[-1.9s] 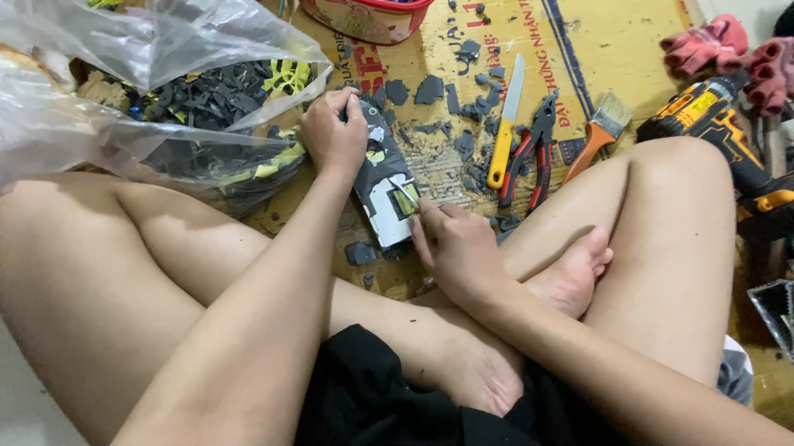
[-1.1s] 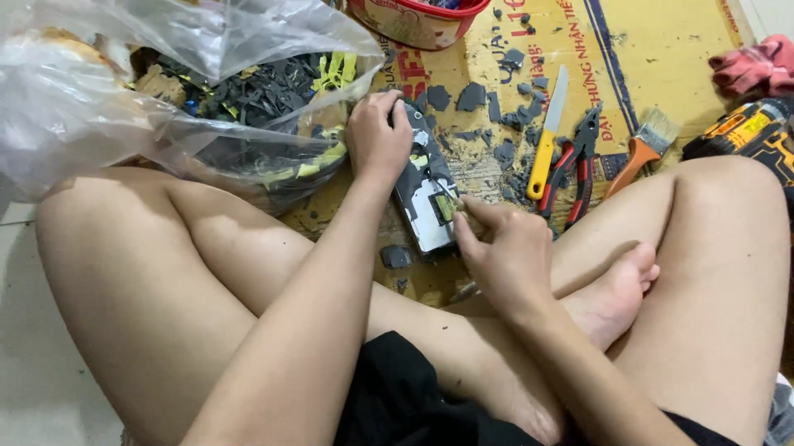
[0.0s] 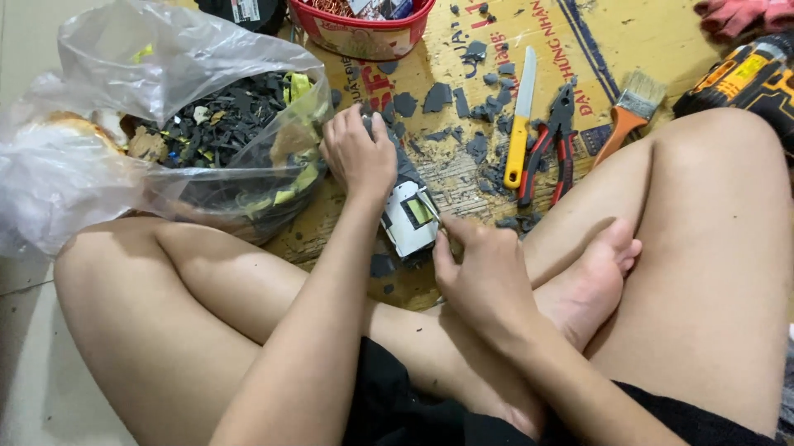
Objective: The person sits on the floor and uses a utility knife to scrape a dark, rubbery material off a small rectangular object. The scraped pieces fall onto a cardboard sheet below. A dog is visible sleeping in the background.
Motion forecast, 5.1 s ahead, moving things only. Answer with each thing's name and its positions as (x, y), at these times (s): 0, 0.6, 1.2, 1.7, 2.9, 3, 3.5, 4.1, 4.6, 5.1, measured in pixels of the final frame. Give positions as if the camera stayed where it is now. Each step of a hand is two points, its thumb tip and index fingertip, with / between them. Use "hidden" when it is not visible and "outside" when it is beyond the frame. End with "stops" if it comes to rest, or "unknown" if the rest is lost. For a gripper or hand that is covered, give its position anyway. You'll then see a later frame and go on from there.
rectangular electronic module with gray rubber coating: (399, 188) (402, 195) (403, 201) (401, 200) (414, 207) (413, 207) (404, 204) (395, 191) stops
small screwdriver with cream wrapped handle: (448, 233) (434, 222) (434, 217) (470, 181) (537, 177) (538, 178) (500, 213) (437, 280) (420, 288) (405, 285)
left hand: (374, 116)/(363, 109) (377, 123)/(361, 114) (377, 125)/(363, 118) (372, 130)/(369, 117) (365, 222)/(433, 172) (355, 195)/(427, 163) (357, 185)/(406, 152) (363, 157)/(352, 133) (359, 164)/(354, 140) (353, 161)/(347, 135)
right hand: (441, 237)/(435, 219) (438, 235)/(432, 213) (436, 225)/(431, 215) (456, 188)/(460, 172) (525, 174)/(519, 169) (528, 174)/(521, 170) (478, 219)/(474, 202) (437, 282)/(434, 259) (426, 289)/(427, 265) (410, 285)/(412, 259)

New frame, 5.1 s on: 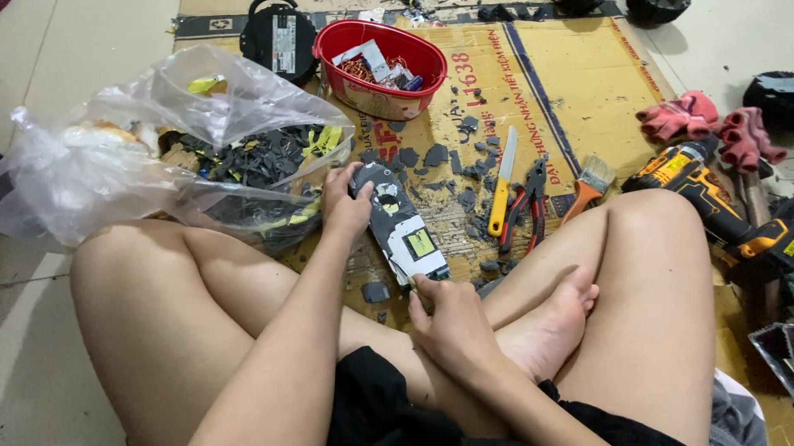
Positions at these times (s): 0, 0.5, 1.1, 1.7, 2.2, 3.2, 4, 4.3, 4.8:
rectangular electronic module with gray rubber coating: (396, 224) (407, 230) (411, 241) (413, 201) (415, 213) (409, 218) (390, 218) stops
small screwdriver with cream wrapped handle: (421, 295) (448, 291) (517, 236) (569, 196) stops
yellow-handled knife: (504, 181) (504, 181) (504, 181) (505, 182) (488, 185) (514, 209) (480, 184) (478, 189) (479, 193)
left hand: (366, 190)/(364, 167) (373, 197)/(368, 173) (373, 243)/(426, 208) (410, 226)/(395, 196) (437, 231)/(416, 148) (424, 229)/(417, 163) (418, 214)/(416, 163) (413, 211)/(415, 170) (411, 208)/(411, 176)
right hand: (416, 302)/(417, 280) (444, 304)/(446, 276) (537, 198)/(548, 190) (494, 199)/(518, 175) (503, 197)/(500, 190) (522, 208)/(532, 229) (478, 183)/(489, 192) (478, 187)/(491, 199) (478, 188)/(489, 205)

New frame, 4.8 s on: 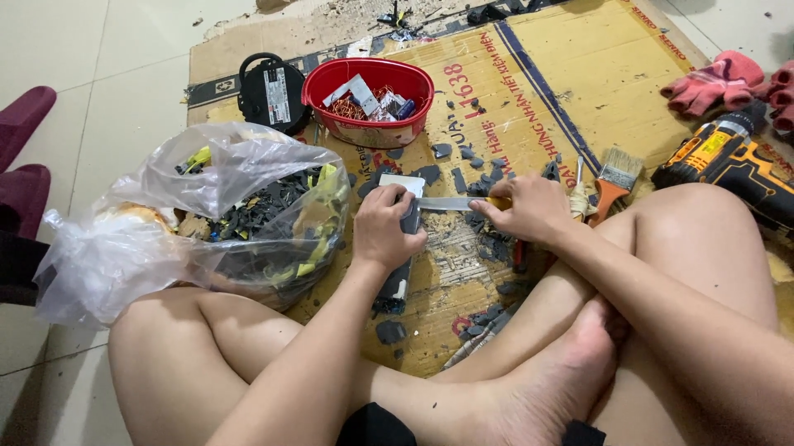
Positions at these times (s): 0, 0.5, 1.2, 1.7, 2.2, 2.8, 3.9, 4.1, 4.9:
rectangular electronic module with gray rubber coating: (399, 245) (397, 245) (401, 246) (395, 249) (396, 248) (390, 246) (365, 287) stops
yellow-handled knife: (486, 203) (485, 209) (486, 216) (492, 199) (473, 222) (475, 221) (438, 228) (364, 233) (264, 232)
left hand: (417, 231)/(411, 198) (418, 230)/(411, 202) (419, 209)/(411, 211) (384, 221)/(385, 217) (426, 259)/(380, 199) (413, 257)/(377, 207) (331, 274)/(340, 236) (231, 280)/(250, 241) outside/(54, 295)
right hand: (480, 202)/(496, 218) (480, 210)/(500, 222) (480, 218)/(496, 227) (482, 195)/(492, 209) (466, 224)/(482, 229) (469, 224)/(485, 226) (428, 231)/(455, 244) (347, 238)/(382, 248) (227, 238)/(282, 250)

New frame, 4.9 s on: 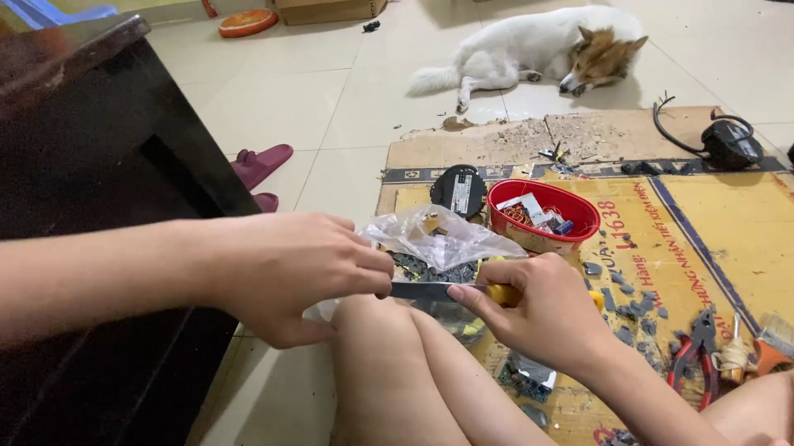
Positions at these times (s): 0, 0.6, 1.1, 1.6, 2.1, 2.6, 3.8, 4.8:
rectangular electronic module with gray rubber coating: (530, 373) (530, 373) (530, 373) (530, 373) (530, 373) (530, 373) (545, 331) (547, 327)
yellow-handled knife: (484, 294) (492, 290) (495, 311) (526, 332) (584, 339) (645, 344) (616, 338) (642, 295)
left hand: (321, 331)/(359, 298) (325, 324)/(362, 296) (383, 297)/(407, 287) (403, 277)/(409, 279) (477, 281)/(446, 271) (520, 370)/(501, 307) (522, 410)/(500, 281) (575, 372)/(500, 290)
right hand: (456, 290)/(487, 311) (466, 286)/(492, 305) (463, 314)/(498, 326) (524, 343)/(519, 339) (603, 363)/(586, 350) (640, 340)/(642, 361) (606, 324)/(639, 367) (642, 300)/(647, 309)

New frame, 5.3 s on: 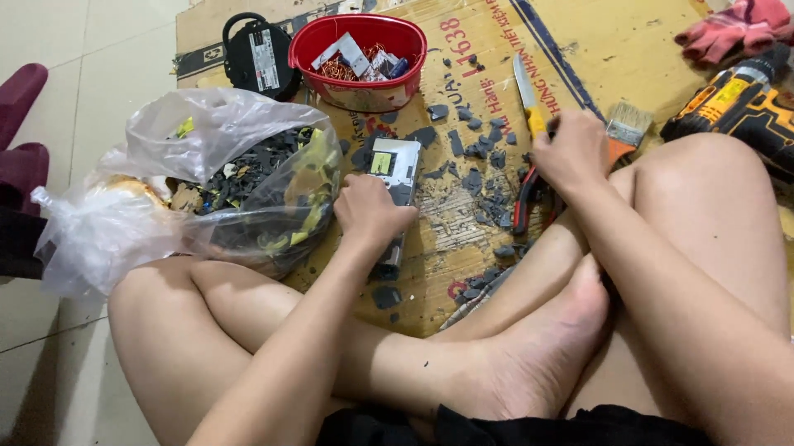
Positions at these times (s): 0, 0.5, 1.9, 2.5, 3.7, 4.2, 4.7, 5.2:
rectangular electronic module with gray rubber coating: (392, 203) (386, 209) (407, 200) (408, 203) stops
yellow-handled knife: (533, 114) (508, 90) (440, 201) (450, 176) (438, 176) stops
left hand: (409, 213)/(368, 190) (396, 280)/(349, 240) (426, 215)/(392, 189) (435, 217)/(387, 155) (432, 222)/(387, 166) (432, 221)/(389, 171) (434, 222)/(392, 175) (436, 219)/(394, 180)
right hand: (543, 140)/(550, 132) (501, 121)/(514, 115) (421, 194)/(446, 222) (434, 172)/(465, 199) (421, 174)/(453, 198) (423, 173)/(453, 199) (433, 166)/(464, 199) (433, 169)/(467, 197)

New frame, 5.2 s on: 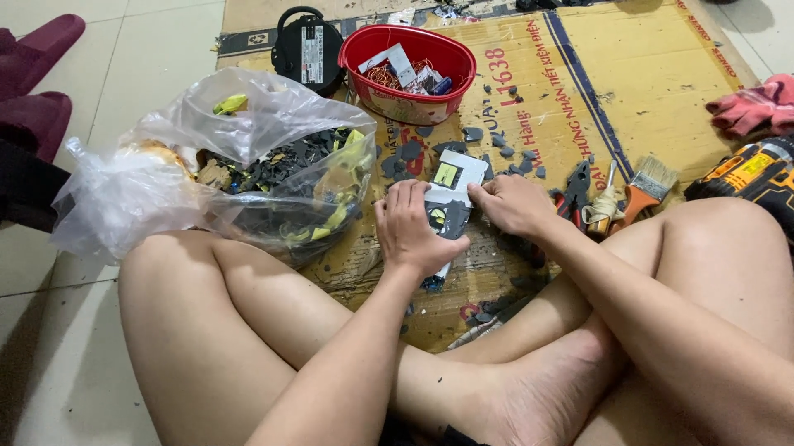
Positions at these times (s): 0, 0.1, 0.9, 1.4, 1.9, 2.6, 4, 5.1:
left hand: (465, 234)/(430, 189) (463, 232)/(431, 189) (466, 235)/(433, 163) (466, 236)/(436, 164) (465, 239)/(443, 180) (460, 236)/(439, 182) (462, 236)/(437, 165) (470, 240)/(439, 183)
right hand: (471, 185)/(498, 218) (470, 187)/(500, 217) (464, 186)/(494, 213) (481, 193)/(486, 217) (470, 195)/(477, 228) (463, 197)/(473, 224) (463, 203)/(483, 231) (471, 189)/(491, 225)

